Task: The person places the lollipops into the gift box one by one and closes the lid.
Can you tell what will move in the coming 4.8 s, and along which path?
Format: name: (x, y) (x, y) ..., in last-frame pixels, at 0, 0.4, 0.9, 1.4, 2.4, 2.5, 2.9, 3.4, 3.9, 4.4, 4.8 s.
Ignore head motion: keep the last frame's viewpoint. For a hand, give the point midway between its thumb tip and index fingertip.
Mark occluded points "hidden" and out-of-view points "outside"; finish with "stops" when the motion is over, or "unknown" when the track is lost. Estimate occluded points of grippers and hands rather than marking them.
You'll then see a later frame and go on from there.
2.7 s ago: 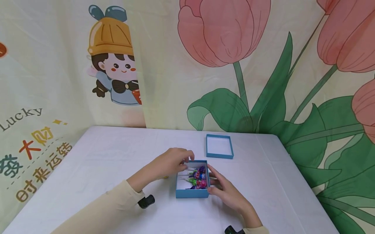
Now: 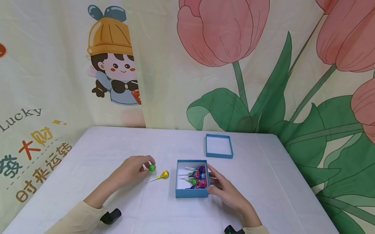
green lollipop: (152, 168) (162, 163) (180, 160) (194, 167) (196, 178) (196, 179) (195, 181) stops
left hand: (144, 167) (154, 162) (173, 160) (185, 166) (187, 177) (187, 178) (186, 179) (185, 179) (179, 164) (161, 160) (154, 165)

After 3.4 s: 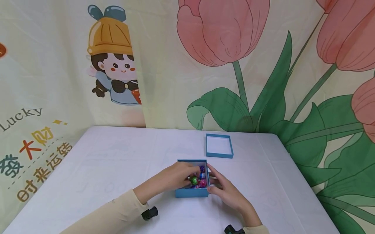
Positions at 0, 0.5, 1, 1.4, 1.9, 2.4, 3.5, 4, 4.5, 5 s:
yellow lollipop: (164, 175) (164, 175) (164, 175) (164, 175) (164, 175) (165, 174) (165, 174) (170, 170) (181, 170) (194, 173)
left hand: (185, 179) (179, 164) (161, 160) (154, 164) (154, 169) (155, 171) (156, 173) (161, 169) (173, 170) (185, 172)

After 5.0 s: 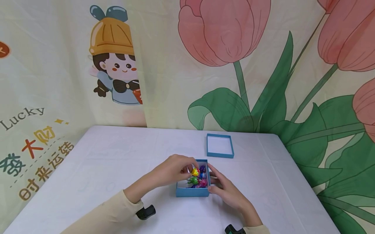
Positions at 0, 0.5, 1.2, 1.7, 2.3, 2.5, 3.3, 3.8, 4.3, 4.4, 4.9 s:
yellow lollipop: (195, 172) (196, 180) (196, 184) (195, 185) (196, 185) (197, 185) (197, 185) (194, 185) stops
left hand: (185, 171) (187, 179) (186, 183) (185, 183) (186, 183) (185, 181) (185, 182) (184, 183) (183, 180) (182, 178) (183, 159)
right hand: (197, 172) (197, 172) (197, 171) (197, 172) (197, 171) (197, 172) (197, 171) (197, 171) (197, 172) (197, 172) (202, 164)

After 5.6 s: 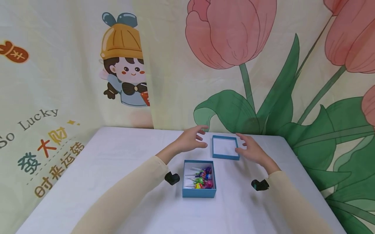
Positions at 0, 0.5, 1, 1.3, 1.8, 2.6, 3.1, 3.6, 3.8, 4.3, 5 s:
blue gift box lid: (225, 148) (225, 148) (225, 147) (220, 148) (213, 148) (204, 140) (202, 139) (203, 144) (203, 146) (201, 151) (202, 152)
left hand: (198, 136) (200, 141) (200, 145) (197, 147) (192, 147) (182, 139) (179, 138) (179, 140) (179, 142) (176, 145) (177, 145)
right hand: (225, 140) (227, 143) (226, 146) (222, 147) (215, 147) (209, 140) (208, 139) (209, 143) (209, 145) (207, 148) (207, 149)

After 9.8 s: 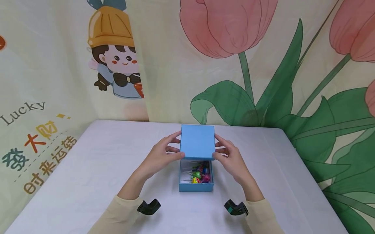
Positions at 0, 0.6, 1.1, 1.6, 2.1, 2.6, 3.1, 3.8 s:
blue gift box lid: (197, 142) (198, 149) (198, 159) (197, 165) (197, 167) stops
left hand: (174, 142) (174, 147) (174, 158) (173, 162) (172, 165) (172, 167) stops
right hand: (203, 143) (204, 149) (204, 158) (203, 164) (203, 166) (201, 167) stops

